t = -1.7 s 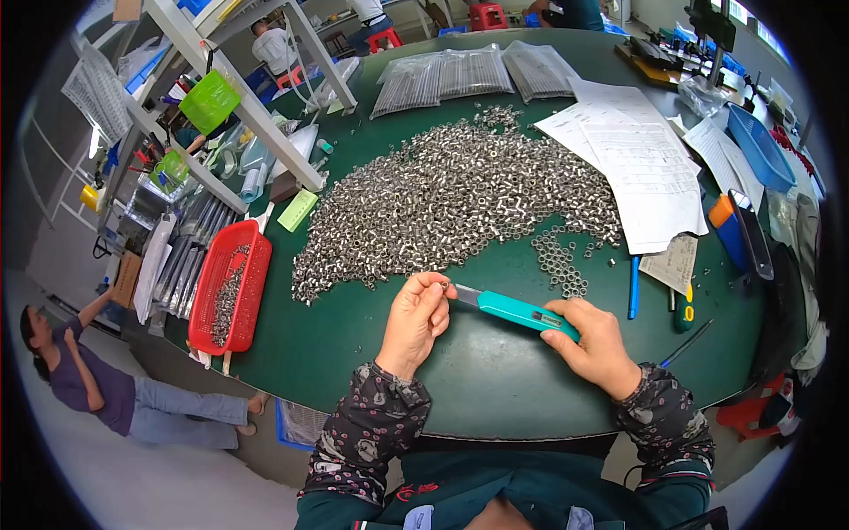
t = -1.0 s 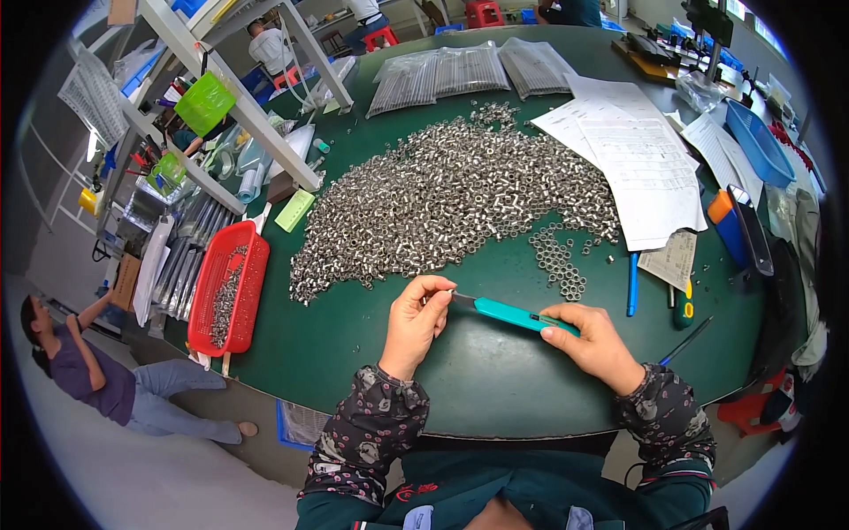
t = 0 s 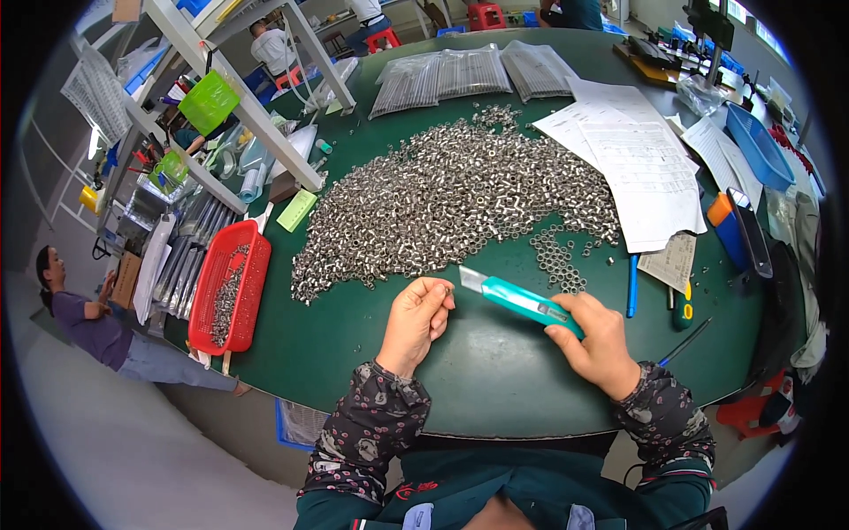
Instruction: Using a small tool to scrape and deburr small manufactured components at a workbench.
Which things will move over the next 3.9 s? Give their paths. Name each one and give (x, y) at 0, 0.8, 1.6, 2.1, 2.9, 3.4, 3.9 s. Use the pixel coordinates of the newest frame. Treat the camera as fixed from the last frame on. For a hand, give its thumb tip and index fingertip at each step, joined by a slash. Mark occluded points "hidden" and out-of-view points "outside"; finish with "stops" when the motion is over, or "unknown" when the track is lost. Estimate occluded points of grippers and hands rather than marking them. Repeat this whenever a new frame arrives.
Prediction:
teal utility knife: (523, 301) (512, 314) (546, 276) (585, 242) (526, 298) (519, 304) (550, 288)
small metal ring: hidden hidden hidden hidden (446, 277) (457, 278) (474, 258)
left hand: (440, 285)/(450, 287) (442, 283)/(453, 295) (444, 278)/(454, 284) (545, 281)/(532, 276) (438, 276)/(445, 268) (451, 281)/(458, 273) (470, 265)/(477, 262)
right hand: (551, 330)/(557, 305) (544, 337)/(550, 312) (572, 308)/(575, 283) (599, 278)/(615, 255) (552, 325)/(555, 300) (551, 325)/(550, 308) (574, 309)/(566, 297)

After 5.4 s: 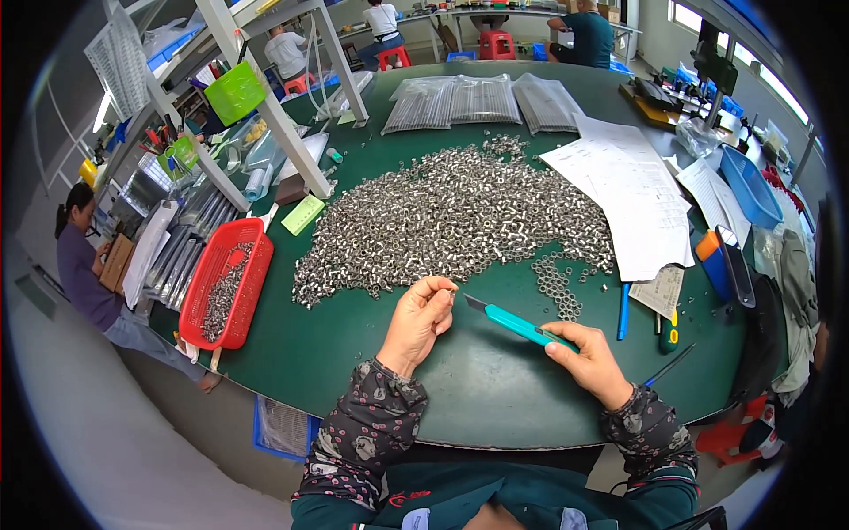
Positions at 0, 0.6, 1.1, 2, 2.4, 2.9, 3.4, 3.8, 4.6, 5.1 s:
teal utility knife: (520, 326) (514, 331) (515, 329) (514, 328) (515, 329) (514, 331) (516, 331) (516, 331) (515, 331) (533, 311)
small metal ring: (452, 293) (459, 302) (459, 304) (459, 306) (459, 304) (459, 305) (459, 304) (460, 308) (459, 308) (445, 290)
left hand: (447, 292)/(452, 289) (453, 297)/(459, 298) (453, 296)/(459, 300) (453, 294)/(458, 305) (454, 294)/(455, 308) (451, 294)/(457, 305) (454, 298)/(461, 299) (456, 300)/(462, 303) (455, 298)/(455, 310) (443, 291)/(446, 308)
right hand: (546, 349)/(544, 334) (541, 351)/(540, 335) (542, 350)/(545, 330) (544, 349)/(550, 327) (545, 350)/(551, 327) (544, 353)/(549, 330) (543, 352)/(546, 332) (543, 351)/(546, 332) (544, 351)/(550, 329) (558, 338)/(563, 316)

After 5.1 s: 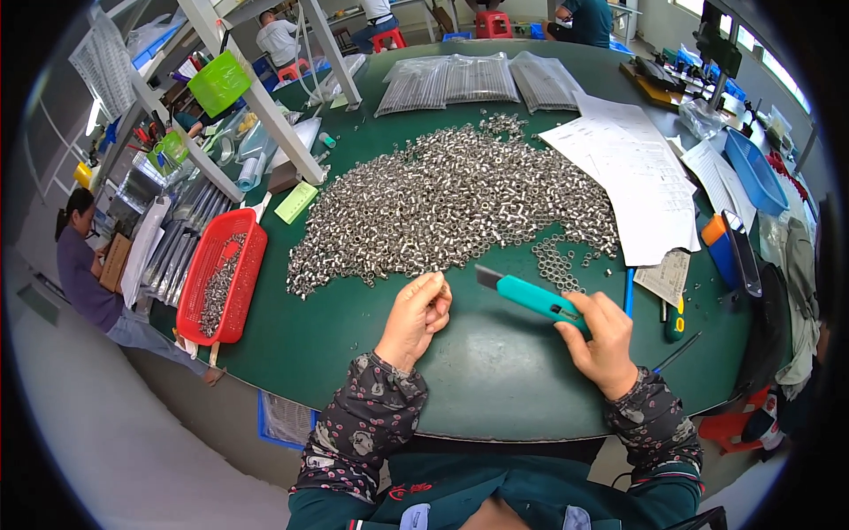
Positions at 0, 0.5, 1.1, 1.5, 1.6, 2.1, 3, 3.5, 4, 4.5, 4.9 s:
teal utility knife: (533, 297) (539, 289) (520, 312) (517, 319) (519, 319) (520, 318) (525, 311) (528, 310) (525, 309) (521, 311) (515, 322)
small metal ring: (442, 276) (430, 267) (448, 279) (453, 290) (457, 292) (457, 293) (435, 275) (441, 276) (446, 279) (446, 281) (452, 288)
left hand: (439, 277)/(443, 294) (418, 269)/(428, 268) (438, 275)/(450, 274) (447, 281)/(458, 284) (450, 281)/(459, 288) (450, 282)/(456, 294) (426, 271)/(441, 278) (431, 272)/(441, 273) (439, 280)/(446, 271) (440, 279)/(449, 275) (442, 277)/(455, 286)
right hand: (559, 325)/(565, 302) (563, 324)/(561, 309) (548, 334)/(547, 323) (549, 333)/(541, 335) (551, 331)/(543, 335) (552, 329)/(549, 329) (556, 330)/(560, 320) (552, 332)/(551, 314) (546, 347)/(544, 317) (545, 341)/(543, 315) (540, 348)/(537, 320)

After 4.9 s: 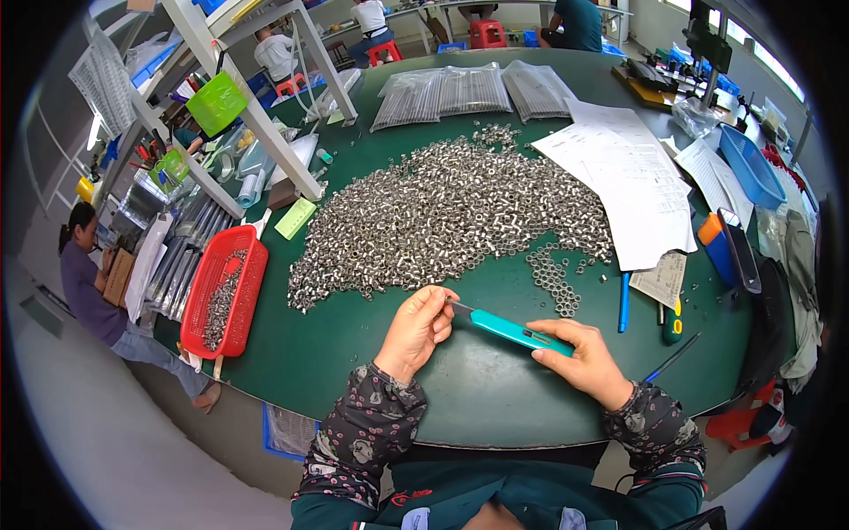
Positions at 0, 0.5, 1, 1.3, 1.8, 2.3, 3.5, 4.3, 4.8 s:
teal utility knife: (511, 331) (511, 331) (519, 315) (527, 309) (516, 321) (512, 326) (511, 325) (516, 316) (516, 320)
right hand: (537, 357)/(533, 329) (540, 354)/(539, 324) (547, 343)/(549, 310) (552, 341)/(551, 311) (544, 346)/(543, 316) (541, 352)/(541, 322) (542, 354)/(542, 324) (545, 348)/(546, 317) (544, 348)/(545, 318)

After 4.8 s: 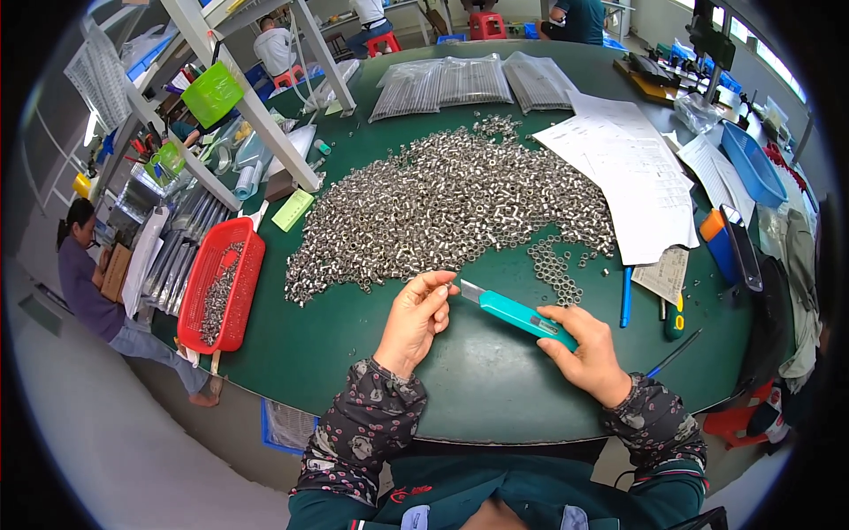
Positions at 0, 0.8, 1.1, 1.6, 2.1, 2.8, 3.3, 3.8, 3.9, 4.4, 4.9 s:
teal utility knife: (517, 314) (516, 320) (527, 302) (516, 321) (584, 251) (575, 257) (572, 260) (535, 295) (525, 307) (515, 317) (514, 318)
left hand: (444, 286)/(447, 278) (452, 294)/(455, 286) (447, 293)/(452, 284) (448, 293)/(456, 285) (446, 285)/(452, 287) (527, 278)/(524, 271) (528, 278)/(523, 274) (450, 282)/(455, 275) (443, 281)/(449, 273) (446, 282)/(455, 281) (448, 286)/(456, 287)
right hand: (545, 342)/(547, 312) (544, 344)/(539, 323) (549, 339)/(552, 308) (544, 345)/(543, 318) (594, 293)/(600, 266) (587, 299)/(595, 268) (583, 299)/(591, 269) (559, 322)/(560, 295) (551, 331)/(550, 305) (542, 340)/(538, 316) (546, 341)/(545, 315)

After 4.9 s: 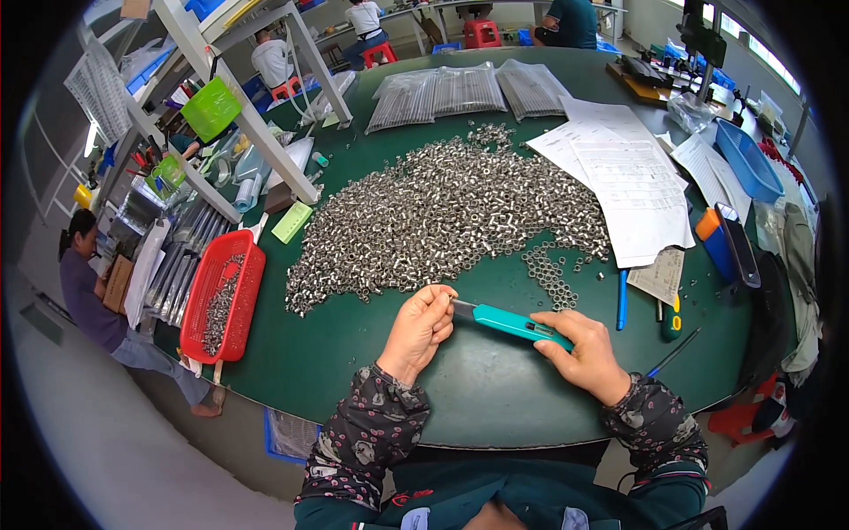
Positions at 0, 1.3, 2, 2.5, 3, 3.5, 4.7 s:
teal utility knife: (511, 323) (509, 322) (528, 314) (520, 315) (515, 318) stops
small metal ring: (451, 298) (448, 301) (429, 286) (442, 290) (442, 292) (447, 294) (446, 302)
left hand: (444, 293)/(453, 294) (441, 291)/(448, 302) (423, 285)/(433, 303) (434, 291)/(442, 285) (437, 292)/(444, 287) (440, 294)/(445, 290) (441, 298)/(449, 295)
right hand: (542, 345)/(541, 320) (542, 345)/(541, 316) (555, 331)/(553, 302) (548, 338)/(550, 309) (545, 342)/(544, 315) (542, 344)/(539, 320) (541, 341)/(539, 313)

